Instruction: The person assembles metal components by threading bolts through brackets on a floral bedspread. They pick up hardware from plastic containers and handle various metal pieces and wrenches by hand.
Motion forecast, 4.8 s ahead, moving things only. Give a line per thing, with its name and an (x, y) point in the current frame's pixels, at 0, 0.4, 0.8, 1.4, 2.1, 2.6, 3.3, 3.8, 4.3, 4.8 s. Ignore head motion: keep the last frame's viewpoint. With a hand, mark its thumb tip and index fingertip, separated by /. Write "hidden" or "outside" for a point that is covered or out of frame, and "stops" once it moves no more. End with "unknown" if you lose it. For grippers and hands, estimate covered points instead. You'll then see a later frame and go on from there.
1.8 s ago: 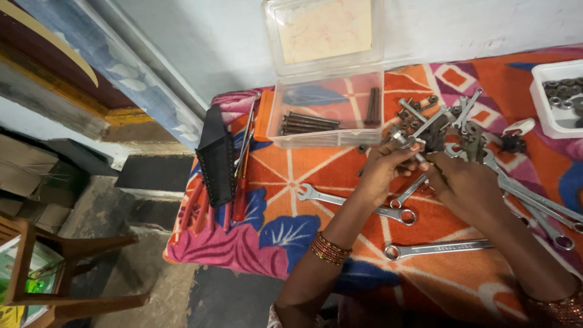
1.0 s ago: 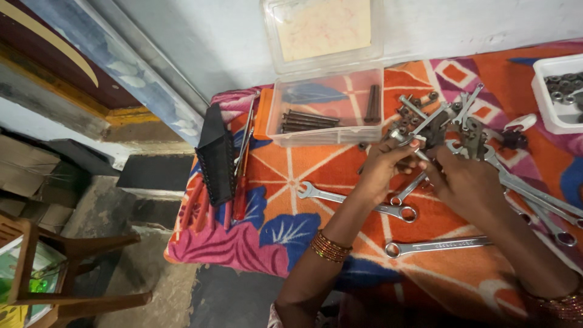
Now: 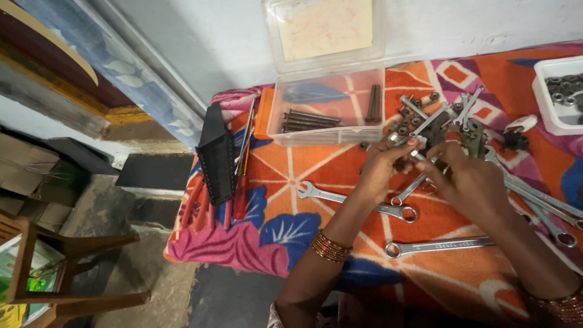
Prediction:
long silver bolt: (413, 152) (415, 154) (416, 154) (413, 152) (416, 152) (415, 155) (434, 156) (424, 160) (427, 160) (420, 159)
small silver hex nut: (415, 154) (414, 153) (416, 154) (417, 155) (425, 155) (423, 156) (431, 155) (432, 162) (430, 160) (427, 162)
left hand: (413, 141)/(421, 145) (410, 138)/(420, 145) (410, 137)/(419, 140) (414, 142)/(418, 143) (420, 148)/(416, 139) (419, 162)/(416, 129) (421, 143)/(414, 140) (418, 143)/(409, 144) (416, 144)/(404, 146) (416, 142)/(404, 147)
right hand: (424, 167)/(437, 156) (424, 171)/(437, 160) (427, 168)/(436, 157) (428, 168)/(434, 158) (433, 158)/(434, 163) (437, 157)/(433, 166) (454, 142)/(442, 158) (438, 159)/(432, 160) (429, 165)/(431, 160) (434, 156)/(425, 173)

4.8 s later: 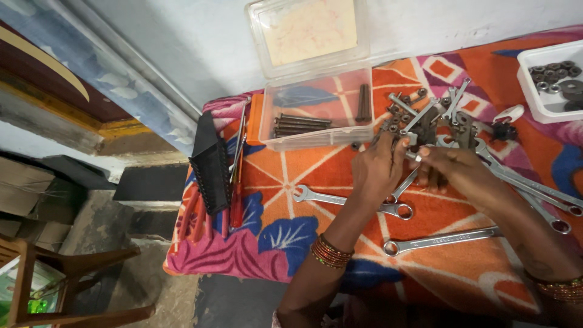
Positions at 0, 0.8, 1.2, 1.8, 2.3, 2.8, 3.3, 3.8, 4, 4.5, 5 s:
right hand: (424, 152)/(416, 169) (416, 165)/(414, 161) (421, 155)/(417, 168) (419, 159)/(415, 162) (421, 154)/(413, 166) (423, 153)/(416, 159) (426, 147)/(418, 158) (415, 167)/(417, 156) (418, 160)/(417, 154) (417, 163)/(418, 155) (416, 167)/(414, 159)

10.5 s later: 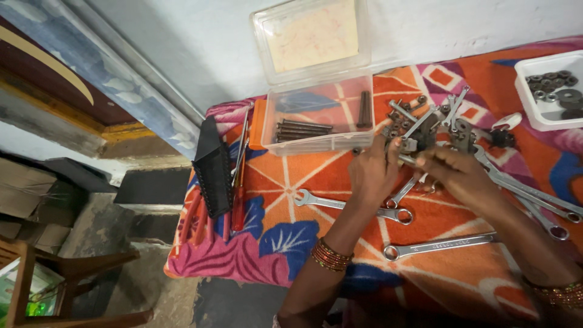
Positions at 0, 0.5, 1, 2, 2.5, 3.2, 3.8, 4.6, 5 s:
long silver bolt: (407, 159) (408, 159) (409, 160) (412, 161) (410, 161) (412, 161) (413, 160) (418, 159) (420, 155)
small silver hex nut: (418, 162) (419, 164) (420, 165) (422, 164) (420, 165) (423, 166) (422, 164) (432, 155) (427, 154)
left hand: (397, 141)/(387, 142) (398, 140)/(387, 139) (397, 141)/(387, 142) (398, 141)/(388, 140) (397, 140)/(387, 142) (399, 142)/(387, 145) (407, 145)/(394, 143) (424, 163)/(419, 153) (416, 154)/(412, 150)
right hand: (418, 164)/(416, 164) (420, 160)/(417, 166) (422, 159)/(417, 169) (416, 169)/(419, 161) (421, 160)/(417, 171) (416, 170)/(418, 161) (424, 163)/(419, 167) (436, 151)/(429, 148) (435, 150)/(432, 145)

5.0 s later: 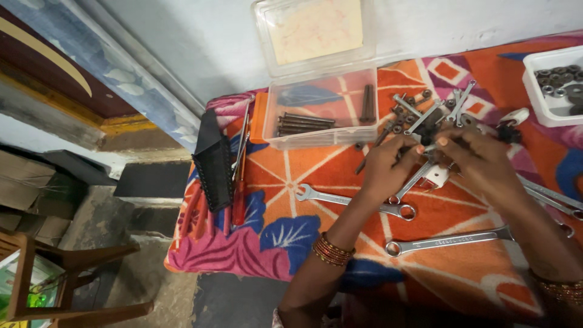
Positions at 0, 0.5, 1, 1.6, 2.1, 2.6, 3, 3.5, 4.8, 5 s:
left hand: (422, 149)/(418, 145) (409, 137)/(407, 138) stops
right hand: (441, 145)/(437, 140) (443, 144)/(437, 141) (434, 155)/(430, 145) (435, 148)/(427, 146) (436, 149)/(428, 149) (431, 155)/(427, 149) (432, 159)/(429, 150) (433, 154)/(427, 152) (432, 159)/(429, 148) (434, 151)/(428, 149)

